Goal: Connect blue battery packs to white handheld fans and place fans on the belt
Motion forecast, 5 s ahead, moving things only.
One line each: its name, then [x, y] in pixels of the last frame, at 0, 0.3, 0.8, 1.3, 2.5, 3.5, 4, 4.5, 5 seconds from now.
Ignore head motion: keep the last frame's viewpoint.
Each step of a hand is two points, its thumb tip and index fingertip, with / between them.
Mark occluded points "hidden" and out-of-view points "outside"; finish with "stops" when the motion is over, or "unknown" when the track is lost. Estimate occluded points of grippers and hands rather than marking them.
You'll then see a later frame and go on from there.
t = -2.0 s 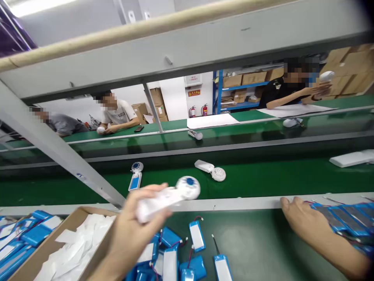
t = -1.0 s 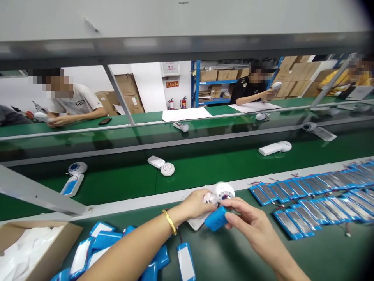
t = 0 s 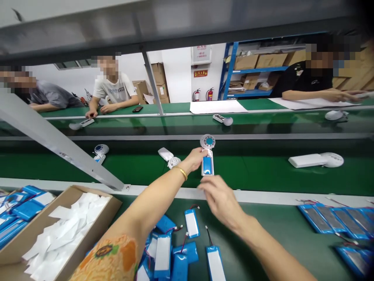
white handheld fan: [207, 155] [196, 153] [124, 156] stops
white handheld fan: [169, 158] [169, 158] [169, 158] [169, 158] hidden [218, 219] [171, 162] [87, 166] [87, 166]
blue battery pack: [207, 165] [194, 160] [21, 173] stops
blue battery pack: [192, 222] [191, 225] [194, 213] [186, 233] [207, 191] [217, 213] [174, 168] [154, 169] [85, 174]
blue battery pack: [215, 264] [215, 264] [215, 264] [215, 264] [215, 264] [215, 264] [215, 264] [219, 237] [219, 216]
white adhesive backing strip: hidden hidden hidden hidden hidden hidden hidden [219, 237] [217, 216]
left hand: [210, 148]/[211, 151] [200, 149]/[198, 148] [193, 209]/[197, 211] [189, 211]/[187, 214] unknown
right hand: [209, 191]/[196, 186] [200, 223]/[183, 221] [202, 216]/[195, 202] [196, 215]/[184, 206] [219, 177]/[216, 181] [213, 194]/[204, 190] [215, 247]/[210, 233] [212, 236]/[211, 225] [229, 210]/[213, 195]

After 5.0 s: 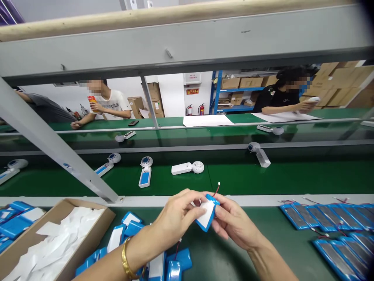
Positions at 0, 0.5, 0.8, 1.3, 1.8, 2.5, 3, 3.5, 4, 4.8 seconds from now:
white handheld fan: [188, 168] [188, 168] [188, 168] [188, 168] [185, 174] [196, 185] [193, 185] [172, 177] [151, 171] [114, 159]
blue battery pack: [207, 213] [199, 227] [190, 209] [195, 200] [191, 188] [198, 209] [191, 203] [170, 187] [153, 181] [111, 164]
blue battery pack: [180, 259] [180, 259] [180, 259] [180, 259] [180, 259] [180, 259] [180, 259] [180, 259] [187, 244] [193, 221]
white adhesive backing strip: [205, 214] [198, 227] [177, 210] hidden hidden hidden hidden hidden hidden hidden
left hand: [203, 209]/[207, 204] [192, 209]/[193, 216] [159, 206]/[159, 215] [150, 183]/[154, 168] [184, 169]/[188, 169] [195, 182]/[200, 177] [193, 181]/[197, 176] [174, 170]/[176, 172] [162, 173]/[162, 170] [186, 210]/[187, 212]
right hand: [214, 207]/[202, 197] [203, 210]/[191, 212] [201, 195]/[194, 199] [207, 190]/[206, 192] [200, 185]/[202, 183] [200, 196]/[195, 190] [197, 194]/[193, 192] [188, 222]/[183, 218] [189, 253]/[185, 244] [193, 217]/[187, 218]

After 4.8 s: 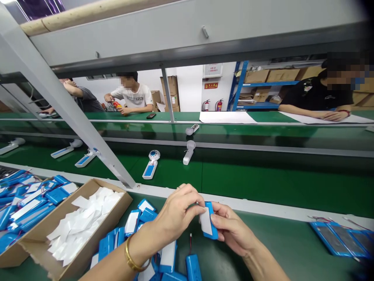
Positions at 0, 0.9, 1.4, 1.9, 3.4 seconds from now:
white handheld fan: [189, 152] [189, 152] [186, 151] [185, 151] [195, 167]
blue battery pack: [209, 220] [230, 197] [224, 195] [218, 193] [195, 174]
left hand: [201, 207]/[203, 209] [130, 182]/[132, 180] unknown
right hand: [209, 216]/[202, 215] [234, 190]/[227, 185] unknown

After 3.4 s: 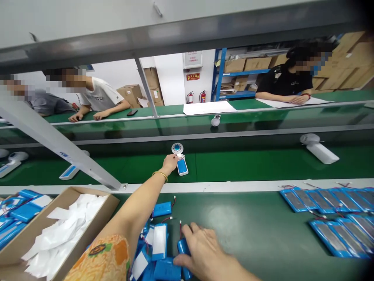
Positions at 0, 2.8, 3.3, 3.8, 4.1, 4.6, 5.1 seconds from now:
white handheld fan: [180, 159] hidden hidden hidden [30, 172] stops
white handheld fan: [318, 148] [263, 142] [265, 149] [272, 169] [250, 186] [224, 186] [175, 158]
blue battery pack: [182, 166] hidden hidden hidden [23, 176] stops
blue battery pack: [185, 256] hidden hidden [297, 196] [270, 218] [224, 207] [176, 167]
left hand: [182, 155]/[180, 156] [261, 143]/[250, 137] unknown

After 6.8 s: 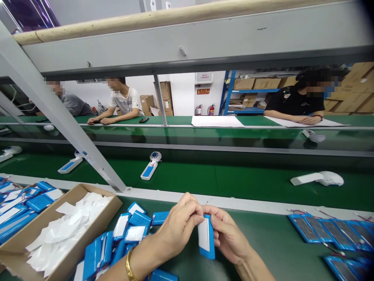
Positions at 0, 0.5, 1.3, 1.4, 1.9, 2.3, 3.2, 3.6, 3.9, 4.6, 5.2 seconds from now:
white handheld fan: [317, 179] [317, 179] [317, 179] [317, 179] [317, 179] [317, 179] [265, 165] [239, 173] [189, 173] [144, 172] [144, 172]
blue battery pack: [206, 236] [211, 228] [212, 233] [213, 234] [228, 213] [251, 212] [248, 183] [225, 193] [187, 182] hidden hidden
pile of blue battery packs: [123, 244] [123, 244] [123, 244] [123, 244] [123, 244] [123, 244] [123, 244] [123, 244] [123, 244] [134, 263] [193, 254]
blue battery pack: hidden hidden hidden hidden hidden hidden hidden hidden hidden outside [81, 276]
white adhesive backing strip: [203, 234] [207, 225] [209, 231] [210, 232] [151, 198] hidden hidden hidden hidden hidden hidden
left hand: [199, 215]/[200, 222] [192, 213]/[193, 222] [208, 217]/[206, 216] [207, 216]/[205, 218] [145, 193]/[144, 199] [174, 177]/[173, 169] [252, 168]/[249, 171] [233, 169]/[232, 173] [196, 166]/[195, 168] [121, 272]/[130, 246] [179, 270]/[181, 242]
right hand: [209, 217]/[198, 213] [214, 205]/[204, 210] [213, 211]/[205, 214] [213, 211]/[205, 215] [235, 199]/[229, 206] [261, 200]/[258, 205] [258, 181]/[256, 177] [230, 182]/[226, 178] [172, 239]/[171, 216] outside [220, 241]/[211, 238]

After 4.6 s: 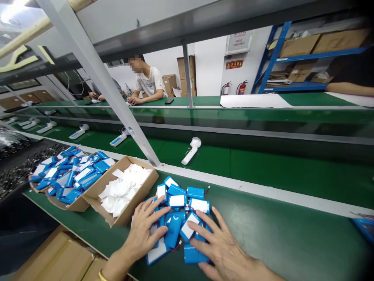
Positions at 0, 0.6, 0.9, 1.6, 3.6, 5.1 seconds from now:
blue battery pack: [199, 205] [199, 205] [219, 195] [247, 196] [290, 203] [243, 178]
pile of blue battery packs: [174, 222] [227, 228] [219, 224] [217, 221] [229, 211] [229, 211]
blue battery pack: [157, 251] [139, 222] [142, 226] hidden [175, 191] [175, 191]
left hand: [165, 226]/[169, 209] [215, 238]/[217, 216] [152, 221]/[151, 206] [190, 179]/[189, 173] [190, 161]/[189, 155] [249, 154]/[246, 156]
right hand: [205, 263]/[189, 246] [258, 224]/[248, 219] [224, 200]/[216, 189] [237, 196]/[238, 193] [291, 192]/[283, 191] [245, 172]/[241, 163]

